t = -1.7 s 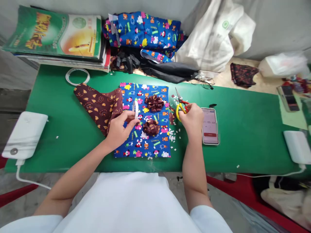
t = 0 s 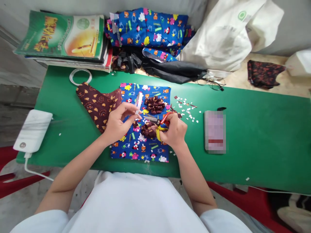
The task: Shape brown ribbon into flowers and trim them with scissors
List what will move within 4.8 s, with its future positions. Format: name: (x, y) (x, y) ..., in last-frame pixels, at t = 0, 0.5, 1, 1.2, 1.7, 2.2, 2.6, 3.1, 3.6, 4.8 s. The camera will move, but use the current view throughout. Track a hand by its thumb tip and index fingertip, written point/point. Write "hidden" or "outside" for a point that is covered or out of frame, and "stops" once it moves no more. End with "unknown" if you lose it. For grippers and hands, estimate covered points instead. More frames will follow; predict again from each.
scissors with red and yellow handles: (159, 123) (159, 120) (158, 119) (158, 119) (175, 111) (175, 114) (178, 116) stops
left hand: (139, 115)/(137, 111) (138, 116)/(138, 113) (138, 115)/(138, 108) (138, 115)/(137, 109) (138, 114)/(137, 108) (137, 113)/(136, 107) (137, 113)/(136, 107) (136, 112)/(135, 106) stops
right hand: (157, 125)/(164, 122) (157, 123)/(164, 120) (157, 121)/(164, 119) (157, 121)/(165, 118) (171, 113)/(178, 112) (173, 120)/(176, 117) (226, 142)/(226, 139) (255, 136)/(246, 136) (253, 134)/(232, 130) (246, 127)/(228, 125)

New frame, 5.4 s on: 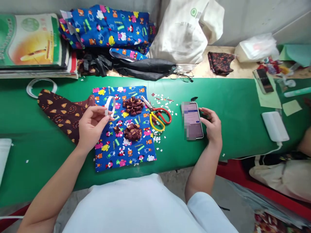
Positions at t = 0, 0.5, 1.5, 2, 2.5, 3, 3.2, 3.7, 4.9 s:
scissors with red and yellow handles: (155, 113) (155, 113) (152, 112) (157, 114) (138, 119) (134, 120) stops
left hand: (110, 117)/(107, 110) (110, 116)/(106, 110) (111, 117)/(108, 112) (112, 119)/(110, 113) (112, 120)/(111, 111) (114, 121)/(113, 114) (114, 121)/(113, 114) (116, 123)/(115, 116) (116, 122)/(114, 114)
right hand: (199, 117)/(201, 108) (199, 119)/(202, 108) (157, 121)/(156, 114) (153, 114)/(158, 116) (135, 121)/(141, 117) (137, 123)/(140, 118) (135, 122)/(140, 118) (134, 121)/(141, 117) (137, 122)/(141, 120)

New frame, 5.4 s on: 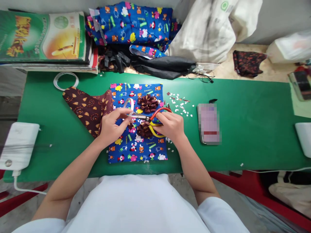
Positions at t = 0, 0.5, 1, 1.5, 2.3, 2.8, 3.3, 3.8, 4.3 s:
scissors with red and yellow handles: (151, 120) (151, 120) (151, 120) (170, 106) (174, 106) (176, 108) stops
thin white tape roll: (129, 107) (129, 107) (129, 107) (119, 103) (121, 104) stops
left hand: (131, 118)/(132, 112) (131, 118)/(132, 112) (130, 117)/(132, 114) (124, 113)/(127, 111) (133, 121)/(135, 117) (134, 123)/(137, 122) (142, 130)/(142, 130) (141, 128)/(142, 127) (140, 126)/(139, 124)
right hand: (151, 120)/(156, 120) (150, 120)/(157, 121) (150, 120)/(157, 122) (169, 108)/(172, 108) (177, 107)/(178, 103) (167, 114)/(167, 117) (145, 128)/(148, 126) (144, 127)/(143, 125) (145, 127)/(142, 126)

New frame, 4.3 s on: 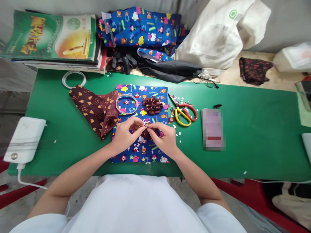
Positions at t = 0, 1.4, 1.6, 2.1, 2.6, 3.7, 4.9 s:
small brown ribbon piece: (146, 126) (147, 129) (147, 129) (146, 130) (147, 133) (147, 135) (147, 132)
left hand: (144, 127)/(143, 125) (145, 129)/(146, 131) (145, 129)/(145, 132) (144, 132)/(144, 135) (144, 135)/(143, 138) (145, 137)/(144, 143) (146, 133)/(144, 138)
right hand: (149, 128)/(146, 127) (149, 130)/(148, 132) (149, 130)/(148, 132) (147, 132)/(147, 136) (145, 135)/(149, 141) (147, 137)/(149, 142) (148, 133)/(148, 137)

